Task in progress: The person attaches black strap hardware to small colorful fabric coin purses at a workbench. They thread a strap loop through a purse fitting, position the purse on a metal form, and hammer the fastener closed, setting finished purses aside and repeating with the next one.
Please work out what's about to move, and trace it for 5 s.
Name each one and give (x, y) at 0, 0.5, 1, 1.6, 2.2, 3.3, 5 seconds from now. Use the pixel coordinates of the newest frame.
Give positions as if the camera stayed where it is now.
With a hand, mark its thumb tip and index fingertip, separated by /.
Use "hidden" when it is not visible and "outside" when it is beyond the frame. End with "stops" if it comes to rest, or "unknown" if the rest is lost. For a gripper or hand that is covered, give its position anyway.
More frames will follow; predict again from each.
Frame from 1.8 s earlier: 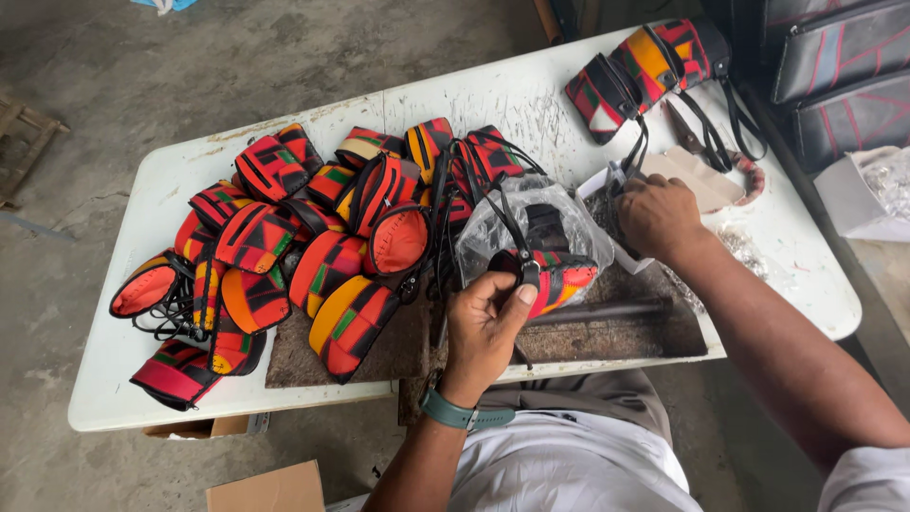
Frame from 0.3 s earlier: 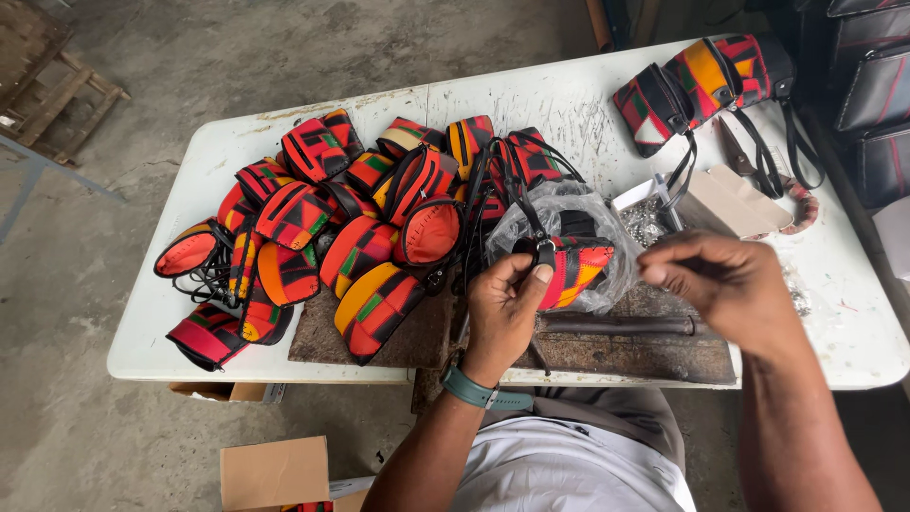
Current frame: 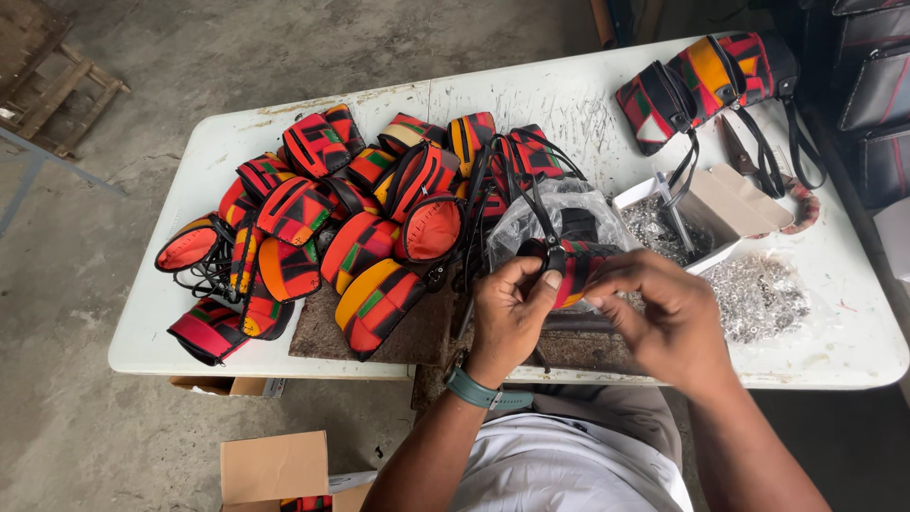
red and yellow patchwork purse with black strap: (572, 273) (558, 262) (543, 289) (562, 335) (523, 463) (436, 462) (444, 497)
small metal punch rod: hidden (459, 318) (459, 318) (459, 318) (459, 318) (401, 425) (427, 462)
left hand: (556, 275)/(555, 272) (557, 287)/(555, 279) (563, 315)/(559, 306) (535, 321)/(545, 317) (505, 393)/(507, 389) (418, 430)/(417, 419) (435, 476)/(428, 458)
right hand: (592, 298)/(594, 290) (580, 290)/(614, 256) (578, 313)/(588, 235) (590, 344)/(596, 277) outside/(551, 468) (470, 487)/(455, 466) (626, 357)/(637, 314)

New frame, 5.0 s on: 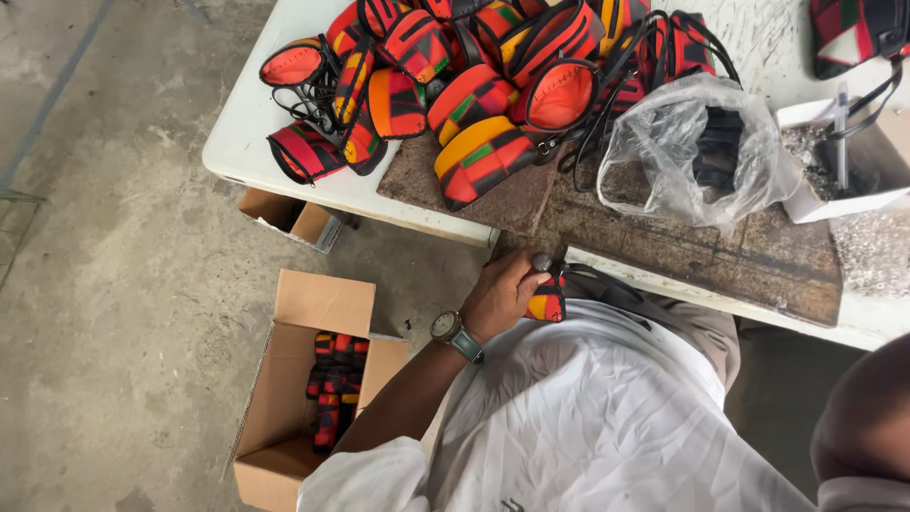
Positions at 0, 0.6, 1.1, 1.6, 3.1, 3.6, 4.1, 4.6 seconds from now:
red and yellow patchwork purse with black strap: (546, 297) (538, 282) (597, 265) (658, 246) (648, 227) (607, 222) (622, 200) outside
metal-handled hammer: hidden (691, 219) (696, 198) stops
small metal punch rod: (540, 265) (517, 231) hidden hidden hidden hidden hidden hidden
left hand: (543, 278)/(540, 264) (532, 236)/(527, 232) (570, 171)/(557, 166) (623, 120)/(610, 119) (681, 192)/(686, 180) (645, 174)/(645, 161) (651, 162)/(641, 155) (694, 90)/(693, 54)
right hand: (797, 193)/(833, 149) (701, 243)/(705, 217) (619, 217)/(617, 190) (736, 251)/(742, 207) outside (831, 130)/(821, 69) (800, 180)/(791, 93) (853, 1)/outside

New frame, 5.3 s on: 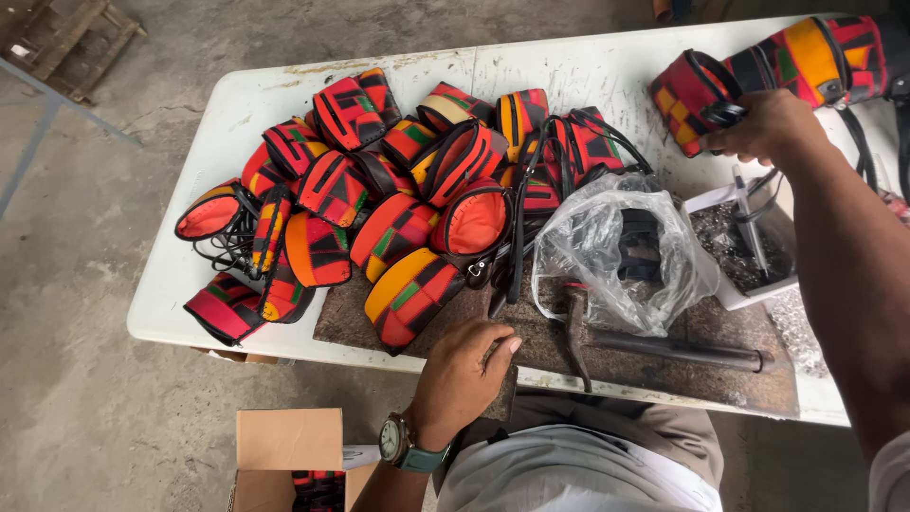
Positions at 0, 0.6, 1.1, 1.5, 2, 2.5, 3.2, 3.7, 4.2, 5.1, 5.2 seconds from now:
red and yellow patchwork purse with black strap: (694, 102) (667, 106) (673, 102) (679, 141) stops
patchwork purse with orange lining: (473, 220) (473, 220) (473, 220) (473, 220) (473, 220) (473, 220) (473, 220) (473, 220) (481, 227) (526, 227) (558, 269)
large scissors with wrapped handles: (870, 216) (870, 216) (870, 216) (836, 172) (852, 232) (850, 245) outside outside outside outside outside
left hand: (515, 343)/(507, 332) (509, 314)/(502, 289) (537, 293)/(528, 270) (469, 299)/(476, 279) (485, 347)/(483, 305) (484, 336)/(479, 295) (476, 337)/(473, 283) (482, 334)/(476, 303) (506, 279)/(509, 266) (542, 282)/(526, 279) (583, 303)/(576, 302)
right hand: (687, 144)/(713, 124) (701, 123)/(727, 120) (677, 117)/(713, 90) (853, 179)/(858, 141) (878, 309)/(907, 269) (862, 307)/outside outside outside (882, 350)/(898, 333) (870, 413)/(871, 401) (869, 405)/(878, 402)

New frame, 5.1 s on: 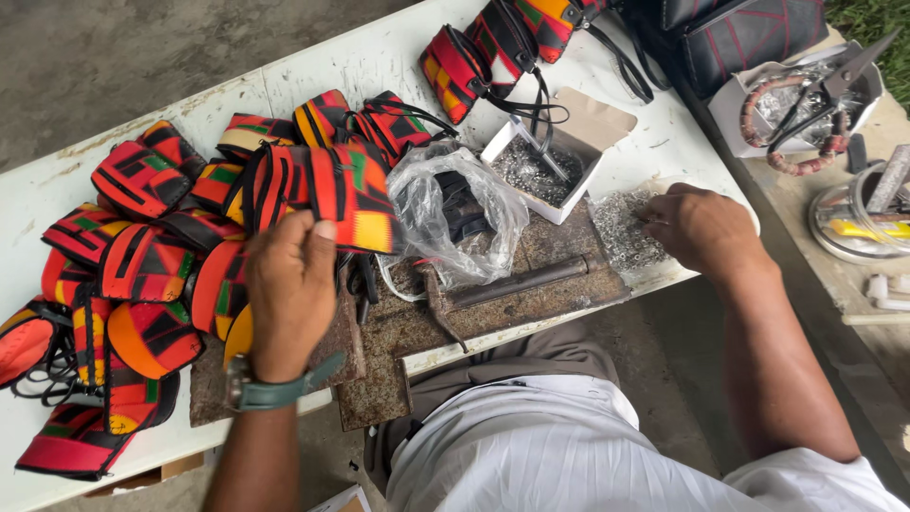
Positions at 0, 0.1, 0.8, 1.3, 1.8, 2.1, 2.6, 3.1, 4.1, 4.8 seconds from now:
patchwork purse with orange lining: (348, 196) (392, 223) (476, 234) (490, 229) (492, 269) (487, 271) (475, 268) (473, 270) (406, 321) (458, 315)
clear bag of silver rivets: (630, 228) (630, 228) (630, 228) (630, 228) (630, 228) (630, 228) (623, 220) (615, 218) (566, 249) (566, 249)
left hand: (329, 228)/(319, 232) (365, 229)/(368, 233) (471, 272)/(474, 259) (491, 296)/(493, 279) (465, 324)/(464, 324) (457, 329)/(459, 327) (450, 325)/(457, 310) (455, 331)/(455, 312) (377, 407)/(393, 381) (418, 315)/(400, 282)
right hand: (650, 232)/(651, 223) (647, 227)/(654, 222) (671, 201)/(665, 189) (648, 247)/(654, 237) (628, 199)/(632, 189) (569, 225)/(564, 185) (618, 251)/(628, 201) (601, 251)/(605, 249) (495, 321)/(491, 312) (439, 302)/(452, 286)

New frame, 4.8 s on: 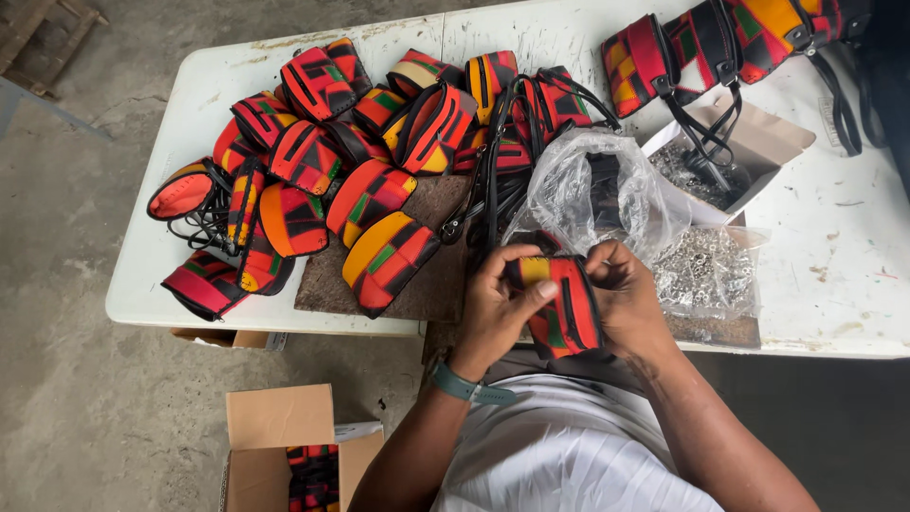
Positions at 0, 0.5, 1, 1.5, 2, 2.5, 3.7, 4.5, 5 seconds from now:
patchwork purse with orange lining: (557, 303) (588, 302) (594, 304) (588, 302) (574, 288) (560, 289) (536, 267) (545, 277) (550, 283)
left hand: (550, 283)/(539, 248) (578, 298)/(576, 263) (576, 298)/(574, 268) (575, 289)/(573, 263) (583, 274)/(569, 247) (507, 244)/(516, 229) (550, 273)/(520, 238) (508, 254)/(494, 235) (492, 253)/(496, 231)
right hand: (566, 281)/(584, 270) (617, 282)/(643, 274) (617, 283)/(651, 276) (622, 288)/(646, 277) (599, 287)/(625, 275) (627, 345)/(628, 283) (561, 287)/(583, 255) (703, 271)/(706, 265) (718, 265)/(717, 262)

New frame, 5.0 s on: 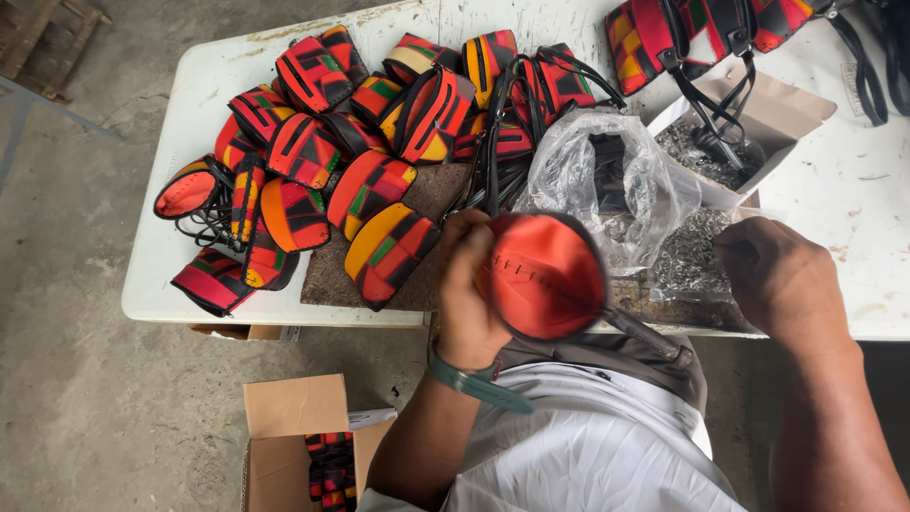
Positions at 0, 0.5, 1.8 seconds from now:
patchwork purse with orange lining: (545, 274) (536, 258) (563, 272)
left hand: (482, 245)/(488, 222) (475, 227)/(500, 215) (569, 267)/(531, 250)
right hand: (727, 248)/(726, 245) (752, 240)/(748, 236) (594, 274)/(630, 257)

